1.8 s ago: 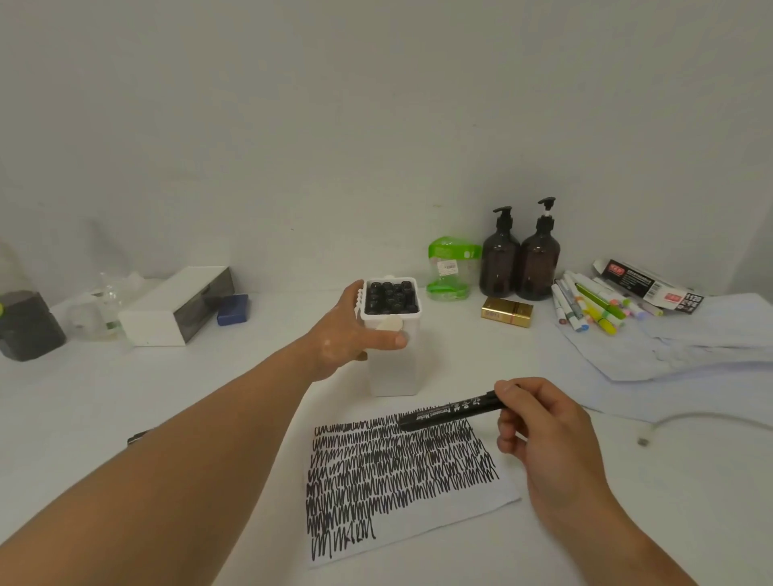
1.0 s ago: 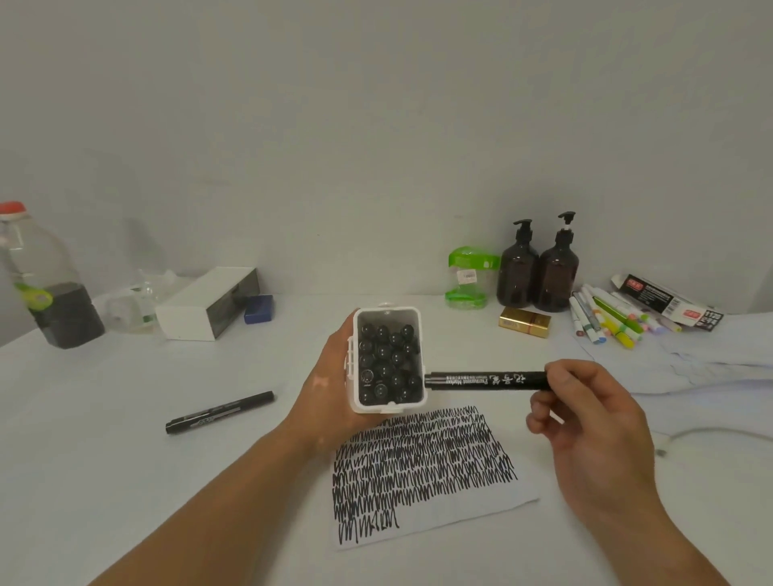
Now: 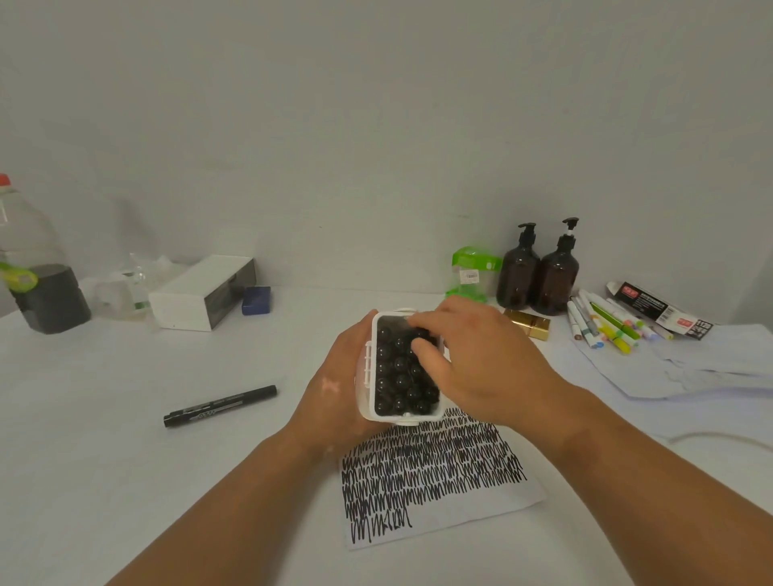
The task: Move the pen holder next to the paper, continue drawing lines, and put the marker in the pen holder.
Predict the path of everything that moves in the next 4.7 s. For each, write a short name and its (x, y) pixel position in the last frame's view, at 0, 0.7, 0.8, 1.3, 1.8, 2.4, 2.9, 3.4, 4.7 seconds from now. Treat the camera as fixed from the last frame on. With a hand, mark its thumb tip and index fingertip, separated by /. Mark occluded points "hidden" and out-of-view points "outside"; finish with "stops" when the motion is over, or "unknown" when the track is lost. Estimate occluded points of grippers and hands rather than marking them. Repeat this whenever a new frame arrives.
white plastic pen holder: (402, 367) (390, 345) stops
black marker: (221, 406) (221, 406) (221, 406) (221, 406) (236, 414) (350, 457) (482, 477) (467, 468) (386, 420)
left hand: (419, 420)/(387, 317) (402, 403)/(377, 306) (396, 398)/(374, 303) (394, 377)/(375, 308) (230, 416)/(233, 385) (313, 432)/(333, 427) (430, 460)/(430, 459) (449, 475)/(436, 484) (415, 433)/(427, 412)
right hand: (414, 330)/(402, 323) (468, 368)/(482, 374) (475, 410)/(489, 418) (471, 449)/(481, 445) (462, 461)/(472, 454) (446, 464)/(456, 457) (449, 445)/(456, 440) (428, 461)/(439, 472) (412, 477)/(423, 441)

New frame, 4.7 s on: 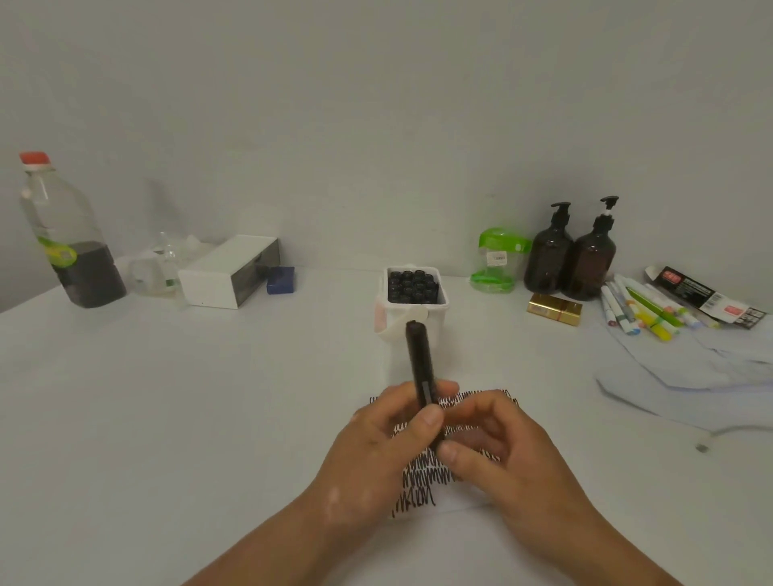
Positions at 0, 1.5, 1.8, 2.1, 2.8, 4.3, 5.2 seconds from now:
black marker: (425, 384) (547, 445) (524, 455) (496, 472) (495, 471) (493, 452) (470, 437)
left hand: (442, 411)/(454, 391) (475, 468)/(456, 423) (420, 463)/(437, 448) (416, 465)/(437, 454) (409, 465)/(435, 454) (434, 451)/(431, 433) (447, 449)/(430, 433)
right hand: (438, 455)/(449, 420) (497, 413)/(498, 415) (478, 453)/(468, 445) (453, 476)/(455, 471) (454, 471)/(458, 472) (489, 442)/(475, 423) (488, 436)/(495, 426)

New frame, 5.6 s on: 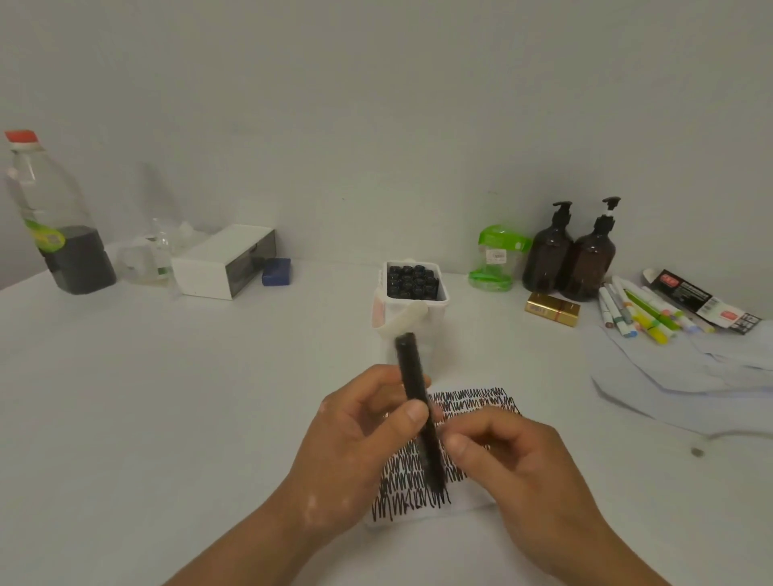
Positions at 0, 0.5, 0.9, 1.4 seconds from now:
black marker: (422, 413) (532, 361) (477, 246) (430, 284)
left hand: (424, 410)/(432, 391) (400, 401)/(400, 383) (407, 361)/(360, 314) (407, 346)/(379, 319)
right hand: (449, 445)/(442, 436) (581, 331)/(558, 338) (480, 205)/(483, 217) (425, 274)/(428, 280)

